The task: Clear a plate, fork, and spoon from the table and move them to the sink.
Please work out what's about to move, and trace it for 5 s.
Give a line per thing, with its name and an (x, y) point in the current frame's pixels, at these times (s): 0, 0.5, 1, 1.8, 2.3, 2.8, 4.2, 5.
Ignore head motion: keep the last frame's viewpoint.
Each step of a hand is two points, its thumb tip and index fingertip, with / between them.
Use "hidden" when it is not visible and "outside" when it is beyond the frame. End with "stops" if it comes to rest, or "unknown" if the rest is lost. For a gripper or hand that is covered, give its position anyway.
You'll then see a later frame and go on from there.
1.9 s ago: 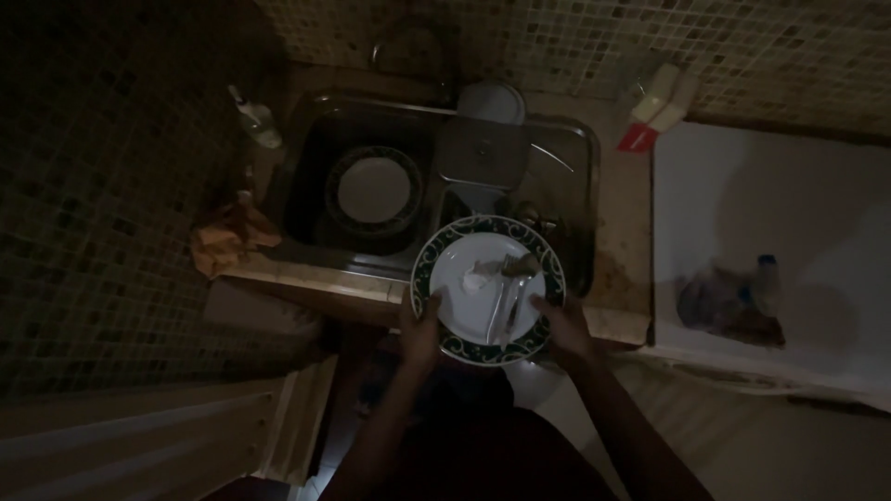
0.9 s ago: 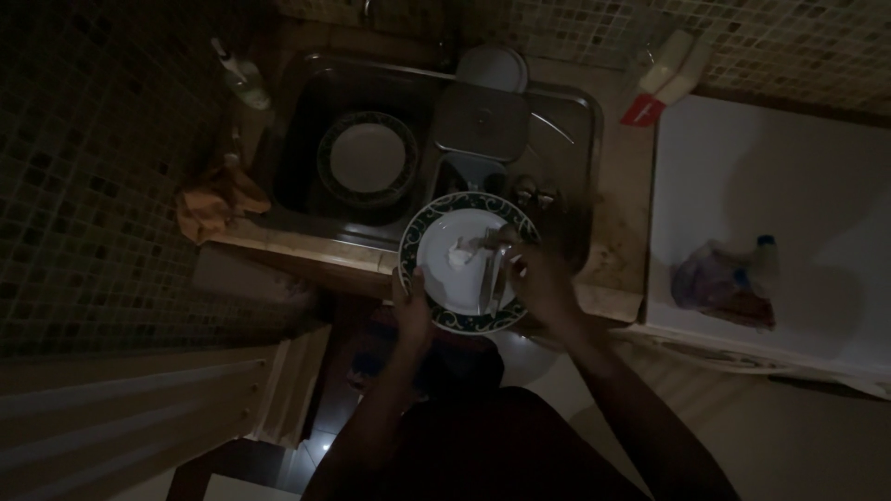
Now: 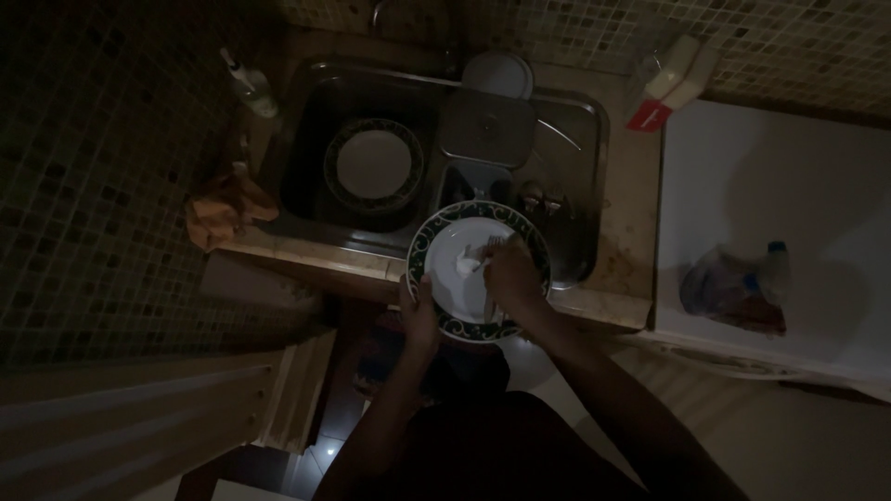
white plate with green patterned rim: (477, 270) (480, 272) (479, 272) (479, 284) (479, 290) (482, 290) (479, 277) (471, 269)
metal fork: (490, 283) (494, 249) (495, 261) (511, 226) (515, 230) (520, 234) (556, 277) (548, 272)
crumpled white scrap: (468, 262) (474, 262) (476, 262) (490, 219) hidden hidden hidden hidden
left hand: (422, 277)/(414, 264) (426, 275)/(415, 263) (425, 274)/(417, 263) (425, 287)/(418, 274) (424, 293)/(411, 283) (425, 294)/(409, 283) (426, 274)/(420, 260) (421, 267)/(410, 261)
right hand: (487, 267)/(490, 258) (491, 244)/(496, 236) (500, 272)/(490, 269) (517, 229)/(517, 229) (516, 214)/(515, 214) (522, 238)/(523, 236) (589, 267)/(578, 243) (551, 260)/(559, 249)

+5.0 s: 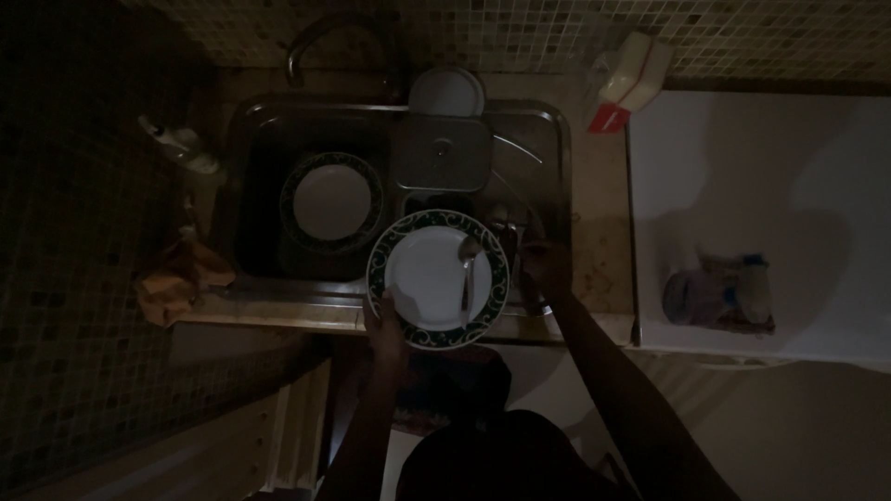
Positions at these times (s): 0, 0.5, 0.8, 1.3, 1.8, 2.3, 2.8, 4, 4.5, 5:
white plate with green patterned rim: (437, 278) (428, 277) (430, 275) (432, 271) (431, 269) (415, 264) (399, 260) (397, 248) stops
metal spoon: (466, 274) (457, 272) (459, 272) (464, 272) (464, 267) (492, 236) (496, 231) (489, 215) (478, 211) hidden
left hand: (385, 292)/(375, 285) (375, 291)/(369, 280) (377, 290)/(366, 281) (380, 291)/(369, 282) (379, 285)/(371, 272) (363, 290)/(358, 278) (349, 283)/(343, 273) (345, 266)/(330, 268) (338, 273)/(323, 274) (337, 274)/(336, 263)
right hand: (518, 243)/(524, 229) (510, 242)/(521, 225) (510, 233)/(517, 225) (457, 258)/(464, 254) (458, 262)/(464, 262) (480, 237)/(479, 227) (494, 233)/(491, 224) (544, 221)/(542, 209) (465, 213)/(467, 203) (454, 216)/(457, 204)

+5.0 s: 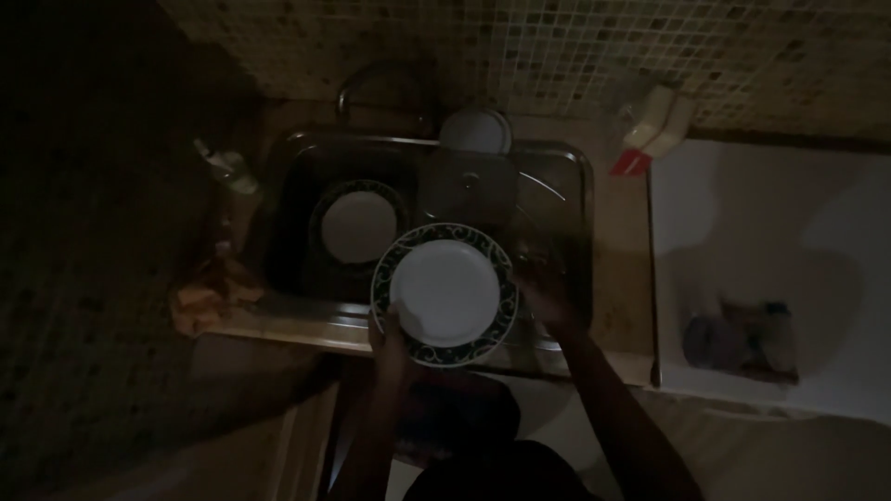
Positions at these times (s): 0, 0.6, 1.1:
white plate with green patterned rim: (444, 294) (470, 299) (473, 289)
left hand: (390, 307)/(388, 295) (407, 308)/(402, 292) (415, 302)/(408, 288)
right hand: (509, 271)/(510, 259) (525, 292)/(524, 281) (528, 278)/(528, 264)

